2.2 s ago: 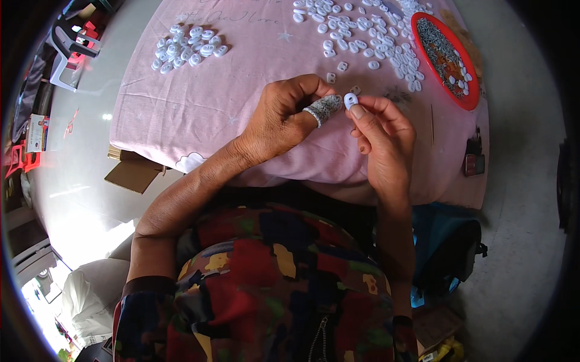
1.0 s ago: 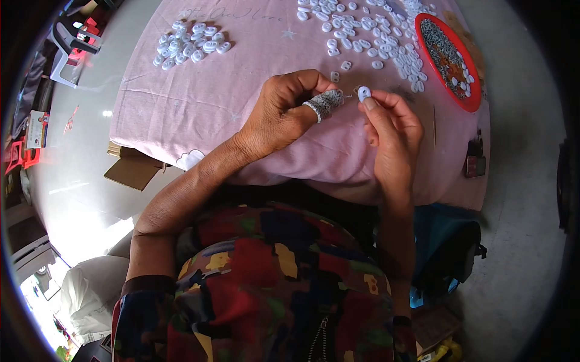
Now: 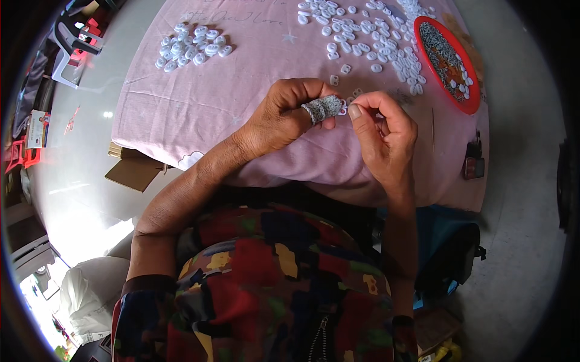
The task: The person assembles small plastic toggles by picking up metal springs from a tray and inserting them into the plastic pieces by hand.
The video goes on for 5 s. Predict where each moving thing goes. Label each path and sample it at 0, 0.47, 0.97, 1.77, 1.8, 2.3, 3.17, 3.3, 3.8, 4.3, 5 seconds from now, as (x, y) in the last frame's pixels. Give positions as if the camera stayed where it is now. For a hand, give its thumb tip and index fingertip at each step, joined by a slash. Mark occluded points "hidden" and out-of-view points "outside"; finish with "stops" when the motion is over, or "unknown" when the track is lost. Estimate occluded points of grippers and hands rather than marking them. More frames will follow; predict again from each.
small white toggle plunger: (343, 109) (334, 107) (333, 98) (340, 103) (340, 103) (341, 104) (342, 105) (342, 105) hidden hidden hidden
small metal spring: (349, 105) (345, 101) (341, 96) (347, 103) (346, 103) hidden hidden hidden hidden hidden hidden
left hand: (328, 107)/(342, 105) (325, 104)/(336, 106) (321, 98)/(327, 100) (321, 108)/(331, 103) (321, 108)/(331, 103) (322, 109)/(329, 103) (319, 112)/(330, 105) (319, 112)/(333, 106) (329, 100)/(336, 107) (320, 102)/(337, 106) (327, 100)/(340, 101)
right hand: (355, 108)/(356, 107) (344, 108)/(347, 105) (360, 107)/(361, 94) (360, 107)/(358, 101) (359, 107)/(357, 101) (359, 107)/(359, 101) (353, 111)/(355, 100) (354, 111)/(355, 99) (352, 106)/(351, 93) (339, 112)/(348, 94) (339, 115)/(350, 90)

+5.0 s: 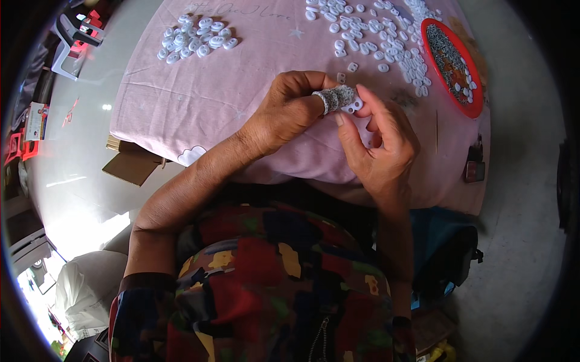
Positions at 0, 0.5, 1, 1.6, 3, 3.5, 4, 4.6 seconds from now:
white oval toggle housing: (353, 105) (355, 115) (364, 121) (368, 126) (355, 125) (355, 127) (353, 134) (360, 123)
left hand: (335, 98)/(348, 99) (326, 108)/(340, 112) (331, 120)/(354, 120) (343, 121)/(357, 127) (328, 123)/(343, 125) (328, 124)/(345, 124) (326, 131)/(342, 131) (340, 114)/(348, 123)
right hand: (346, 114)/(359, 88) (350, 122)/(359, 98) (358, 128)/(368, 98) (364, 129)/(371, 106) (347, 131)/(366, 125) (346, 133)/(368, 125) (346, 140)/(366, 133) (351, 134)/(374, 128)

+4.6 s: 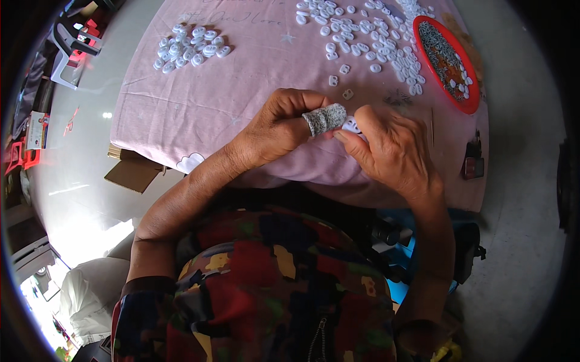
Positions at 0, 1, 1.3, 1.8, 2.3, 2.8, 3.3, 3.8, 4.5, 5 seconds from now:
small white toggle plunger: (333, 81) (333, 81) (333, 81) (333, 81) (333, 78) (340, 80) (341, 80) (342, 82) (352, 88) (358, 99)
small metal spring: hidden hidden hidden hidden hidden hidden hidden hidden (394, 104) (362, 95)
left hand: (331, 117)/(340, 125) (316, 125)/(333, 125) (217, 50)/(220, 40) (294, 73)/(307, 58) (327, 83)/(330, 75) (326, 85)/(342, 74) (332, 84)/(344, 75) (334, 84)/(344, 76) (336, 87)/(353, 80) (338, 97)/(358, 89)
right hand: (343, 136)/(365, 129) (336, 133)/(352, 120) (390, 123)/(398, 110) (399, 99)/(399, 92) (391, 99)/(392, 89) (398, 98)/(400, 87) (402, 104)/(401, 97) (412, 111)/(412, 103) (397, 111)/(398, 107) (367, 95)/(363, 89)

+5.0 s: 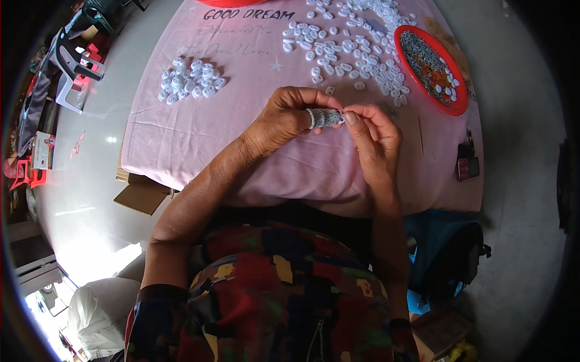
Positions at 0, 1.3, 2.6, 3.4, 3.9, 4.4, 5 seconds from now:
white oval toggle housing: (359, 86) (359, 86) (359, 86) (359, 86) (359, 86) (359, 86) (360, 100)
left hand: (322, 118)/(341, 108) (316, 118)/(334, 109) (318, 118)/(335, 111) (322, 115)/(336, 109) (326, 115)/(336, 111) (319, 111)/(332, 105) (315, 106)/(328, 98)
right hand: (348, 114)/(345, 108) (342, 120)/(341, 112) (347, 122)/(346, 118) (348, 117)/(345, 115) (346, 117)/(344, 116) (356, 106)/(353, 104) (364, 103)/(357, 95)

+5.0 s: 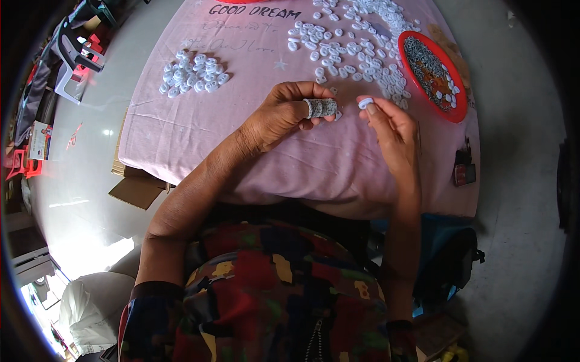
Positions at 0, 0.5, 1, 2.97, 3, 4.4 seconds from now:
white oval toggle housing: (365, 103) (353, 114) (353, 115) (354, 115) (354, 115) (346, 106)
right hand: (370, 106)/(362, 98) (358, 119)/(350, 103) (360, 116)/(350, 111) (357, 119)/(358, 105) (357, 120)/(358, 105) (349, 112)/(349, 97)

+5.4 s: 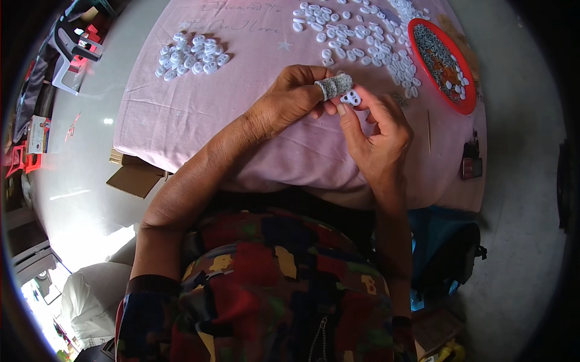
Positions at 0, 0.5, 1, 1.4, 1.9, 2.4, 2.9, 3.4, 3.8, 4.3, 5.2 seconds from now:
white oval toggle housing: (352, 98) (355, 105) (355, 108) (358, 109) (360, 113) (359, 115) (354, 121) (354, 124) (358, 130) (354, 132) (357, 124)
left hand: (336, 89)/(346, 91) (338, 95)/(346, 101) (338, 97)/(348, 103) (346, 94)/(351, 103) (345, 109)/(350, 114) (344, 113)/(351, 116) (329, 117)/(344, 119) (326, 119)/(346, 119) (326, 124)/(347, 127) (325, 128)/(346, 128) (332, 121)/(347, 125)
right hand: (348, 107)/(357, 86) (349, 109)/(357, 86) (352, 113)/(361, 95) (353, 117)/(363, 97) (353, 118)/(361, 95) (350, 122)/(360, 95) (344, 127)/(363, 117) (346, 130)/(368, 123) (345, 136)/(369, 131) (345, 138)/(366, 131) (352, 128)/(357, 106)

